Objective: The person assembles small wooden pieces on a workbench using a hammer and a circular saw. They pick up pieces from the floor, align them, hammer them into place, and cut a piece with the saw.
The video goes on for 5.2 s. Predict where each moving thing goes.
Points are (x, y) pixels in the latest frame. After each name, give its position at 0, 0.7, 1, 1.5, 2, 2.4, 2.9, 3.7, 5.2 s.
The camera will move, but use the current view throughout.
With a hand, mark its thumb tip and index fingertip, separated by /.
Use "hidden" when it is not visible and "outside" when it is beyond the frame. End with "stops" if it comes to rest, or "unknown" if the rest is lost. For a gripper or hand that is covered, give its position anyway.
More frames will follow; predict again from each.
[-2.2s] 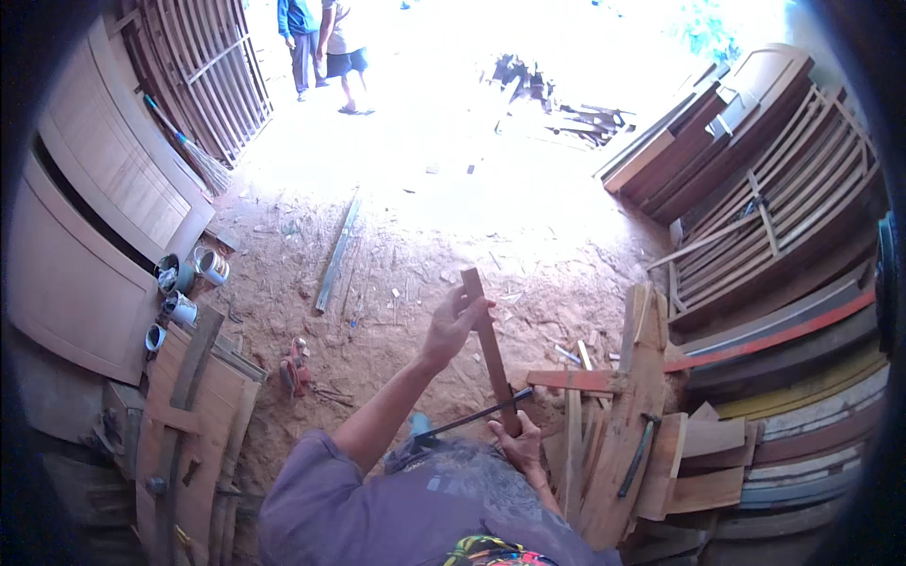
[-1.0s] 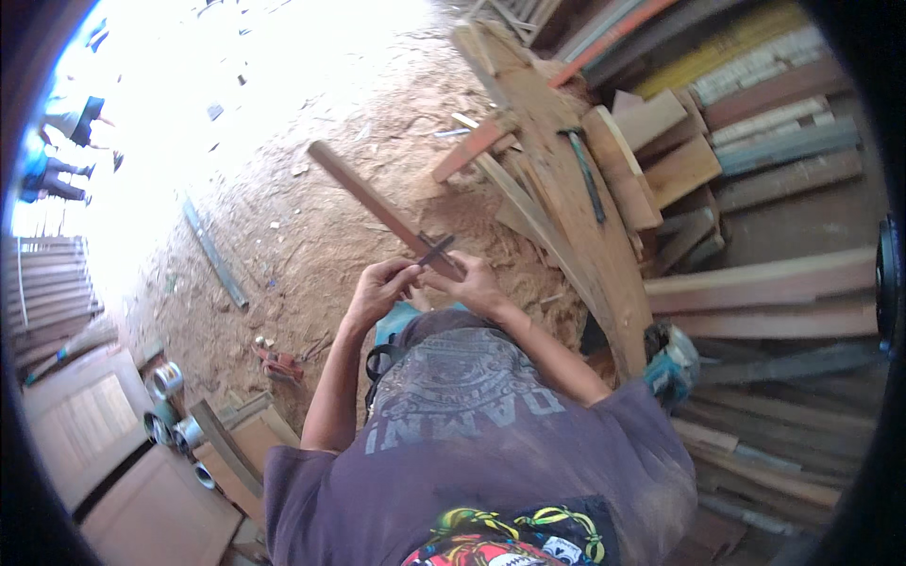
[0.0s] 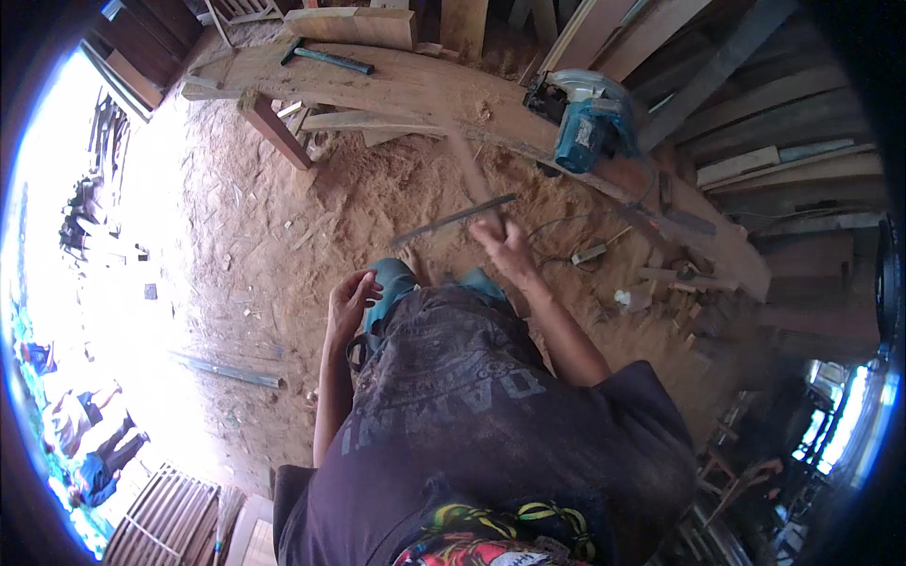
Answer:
wooden saw guide strip with metal crossbar: (478, 195) (426, 194) (466, 184) (588, 185) (677, 193) (665, 193) (666, 194) (661, 182) (664, 152)
teal circular saw: (586, 119) (586, 119) (586, 119) (586, 119) (586, 119) (574, 119) (571, 115) (564, 109) (573, 99)
left hand: (369, 275)/(377, 276) (339, 268)/(347, 272) (333, 286)/(340, 289) (358, 212)/(363, 214) (559, 149)/(554, 133) (583, 146)/(587, 135) (569, 130)/(583, 121) (579, 150)/(585, 145) (615, 149)/(612, 122)
right hand: (474, 228)/(480, 229) (452, 227)/(463, 226) (453, 216)/(468, 215) (558, 196)/(557, 209) (659, 188)/(657, 199) (650, 186)/(647, 196) (656, 185)/(649, 196) (648, 180)/(644, 187) (651, 147)/(651, 161)

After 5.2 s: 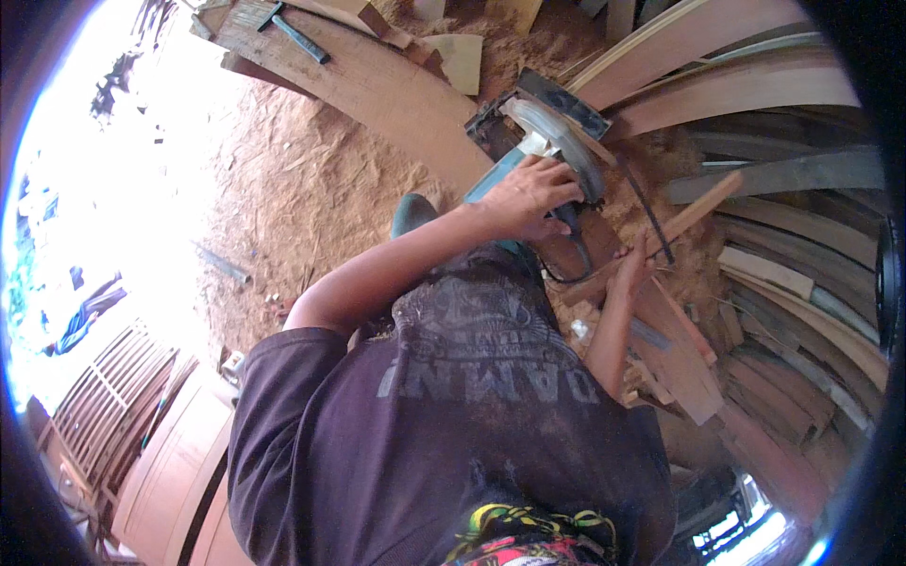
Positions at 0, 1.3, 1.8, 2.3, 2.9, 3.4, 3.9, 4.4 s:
wooden saw guide strip with metal crossbar: (655, 242) (628, 108) (613, 90) (596, 74) (553, 82) (536, 87) (530, 91) (524, 98)
teal circular saw: (535, 153) (519, 170) stops
left hand: (563, 230)/(578, 196) (480, 176)/(473, 176) (481, 177)/(472, 179) (482, 176)/(474, 178) stops
right hand: (643, 228)/(635, 243) (611, 101)/(603, 120) (596, 86)/(591, 102) (578, 71)/(582, 91) (533, 84)/(535, 93) (521, 90)/(528, 94) (520, 93)/(522, 105) (542, 114)/(542, 109)

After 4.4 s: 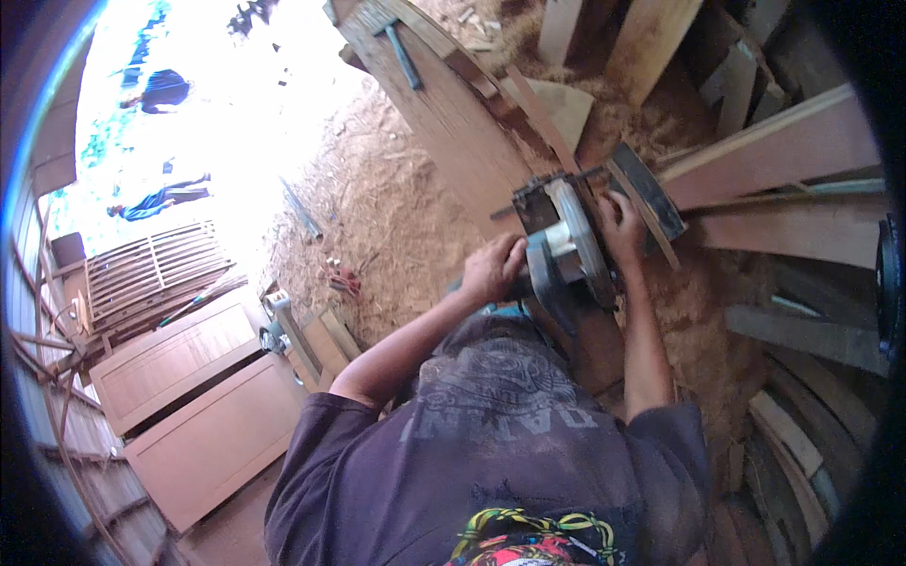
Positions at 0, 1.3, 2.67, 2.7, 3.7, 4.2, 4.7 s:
wooden saw guide strip with metal crossbar: (580, 178) (561, 152) stops
teal circular saw: (559, 246) (570, 247) (592, 266) (591, 265) (551, 247) stops
green-handled hammer: (401, 54) (401, 54) (401, 54) (401, 54) (401, 54) (409, 56) (408, 88)
left hand: (521, 245)/(517, 241) (475, 207)/(481, 206) (432, 49)/(423, 18) (433, 49)/(428, 17) (440, 23)/(441, 6) (426, 18)/(437, 8) (410, 13)/outside
right hand: (602, 197)/(606, 192) (559, 284)/(579, 282) (586, 305)/(617, 303) (583, 305)/(613, 302) (484, 159)/(505, 145) (423, 89)/(438, 72) (416, 120)/(428, 132)

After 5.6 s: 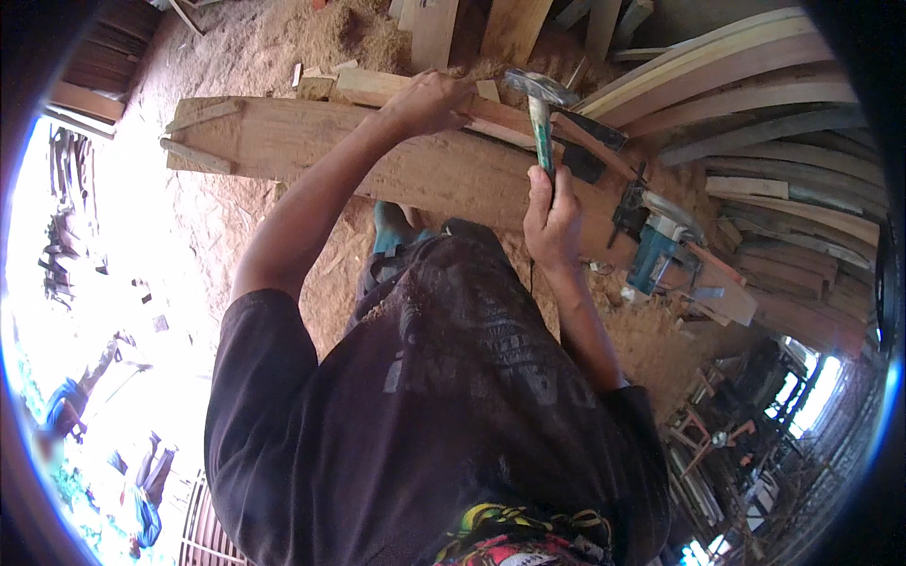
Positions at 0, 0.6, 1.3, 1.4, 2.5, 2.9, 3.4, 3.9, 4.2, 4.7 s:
wooden saw guide strip with metal crossbar: (620, 167) (620, 167) (620, 167) (620, 167) (620, 167) (620, 167) (645, 126) (543, 114) stops
teal circular saw: (660, 239) (660, 239) (660, 239) (660, 239) (647, 231) (650, 231) (694, 224) (635, 208) (629, 203) (623, 203)
green-handled hammer: (542, 139) (528, 193) (447, 193) (444, 185) stops
left hand: (465, 123)/(471, 92) (463, 120)/(469, 90) (457, 123)/(458, 91) (456, 125)/(456, 92) (528, 257)/(517, 251) (479, 237)/(475, 236) (488, 208)/(467, 216) (540, 192)/(531, 211) (529, 201)/(526, 216) (524, 202)/(517, 214)
right hand: (528, 172)/(532, 180) (525, 219)/(529, 221) (505, 223)/(509, 204) (519, 227)/(524, 208) (655, 264)/(652, 251) (656, 251)/(655, 241) (694, 243)/(689, 232) (653, 255)/(653, 230) (651, 260)/(648, 233) (651, 261)/(650, 237)

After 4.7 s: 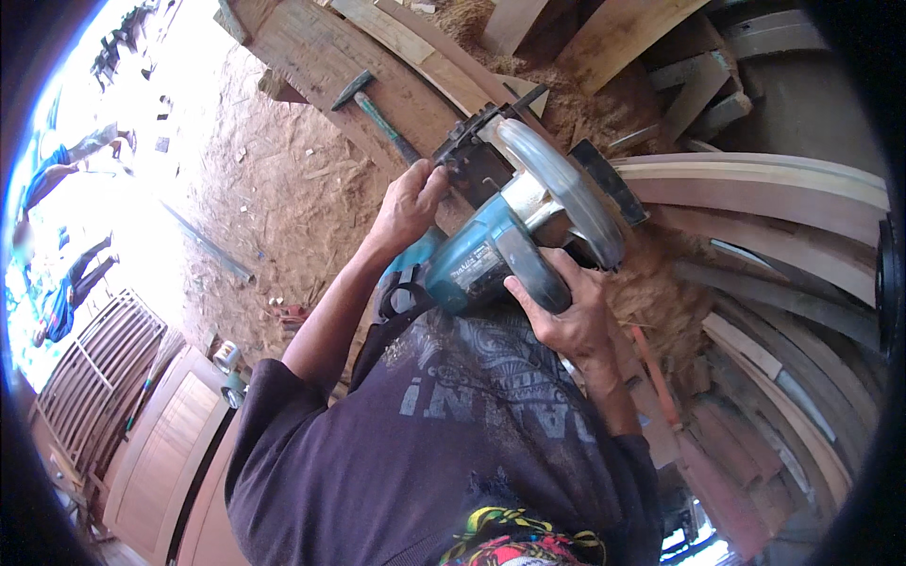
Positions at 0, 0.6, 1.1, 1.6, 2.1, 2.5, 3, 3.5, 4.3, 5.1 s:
wooden saw guide strip with metal crossbar: (512, 108) (509, 129) (495, 119) (484, 109) (501, 109) (502, 108) (502, 108) (504, 109) (501, 108) (497, 95)
teal circular saw: (521, 212) (503, 205) (494, 205) (491, 200) (501, 202) (501, 201) (497, 201) (497, 200) (499, 199) (505, 197)
left hand: (440, 172)/(436, 185) (434, 167)/(432, 149) (422, 143)/(408, 165) (420, 158)/(420, 173) (429, 165)/(423, 176) (430, 165)/(426, 175) (427, 164)/(423, 174) (423, 168)/(425, 177) (422, 167)/(427, 178) (439, 162)/(450, 148)
right hand: (512, 283)/(524, 257) (496, 275)/(505, 235) (486, 287)/(496, 229) (492, 260)/(501, 242) (493, 263)/(504, 237) (493, 263)/(504, 240) (487, 263)/(498, 240) (489, 264)/(500, 241) (489, 264)/(498, 237) (493, 251)/(507, 234)

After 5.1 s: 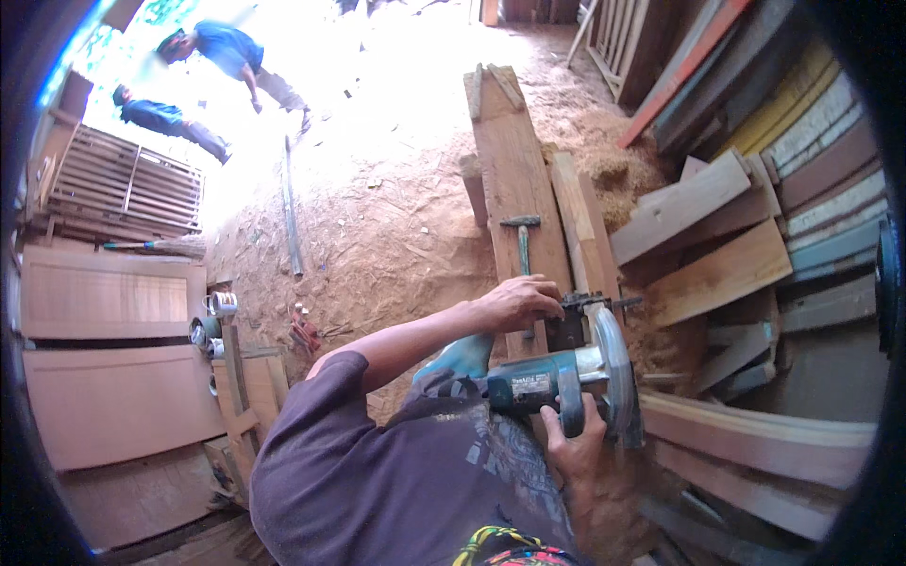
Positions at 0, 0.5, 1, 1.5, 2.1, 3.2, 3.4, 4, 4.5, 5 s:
wooden saw guide strip with metal crossbar: (612, 297) (615, 297) (616, 297) (612, 296) (612, 293) (633, 366) (630, 370) (625, 303) (620, 308) (618, 313)
teal circular saw: (576, 375) (580, 372) (583, 367) (579, 366) (577, 365) (580, 421) (577, 423) (579, 390) (586, 393) (588, 368)
left hand: (545, 319)/(559, 314) (556, 329)/(558, 311) (570, 324)/(544, 309) (548, 321)/(554, 304) (543, 319)/(555, 302) (570, 356)/(588, 350) (565, 356)/(584, 348) (540, 283)/(552, 266) (623, 391)/(641, 381) (609, 448)/(613, 436)
right hand: (546, 408)/(563, 402) (551, 410)/(566, 401) (552, 408)/(568, 399) (548, 404)/(563, 396) (545, 402)/(560, 396) (553, 438)/(569, 431) (558, 437)/(571, 436) (546, 419)/(563, 419) (539, 428)/(560, 414) (530, 428)/(553, 405)

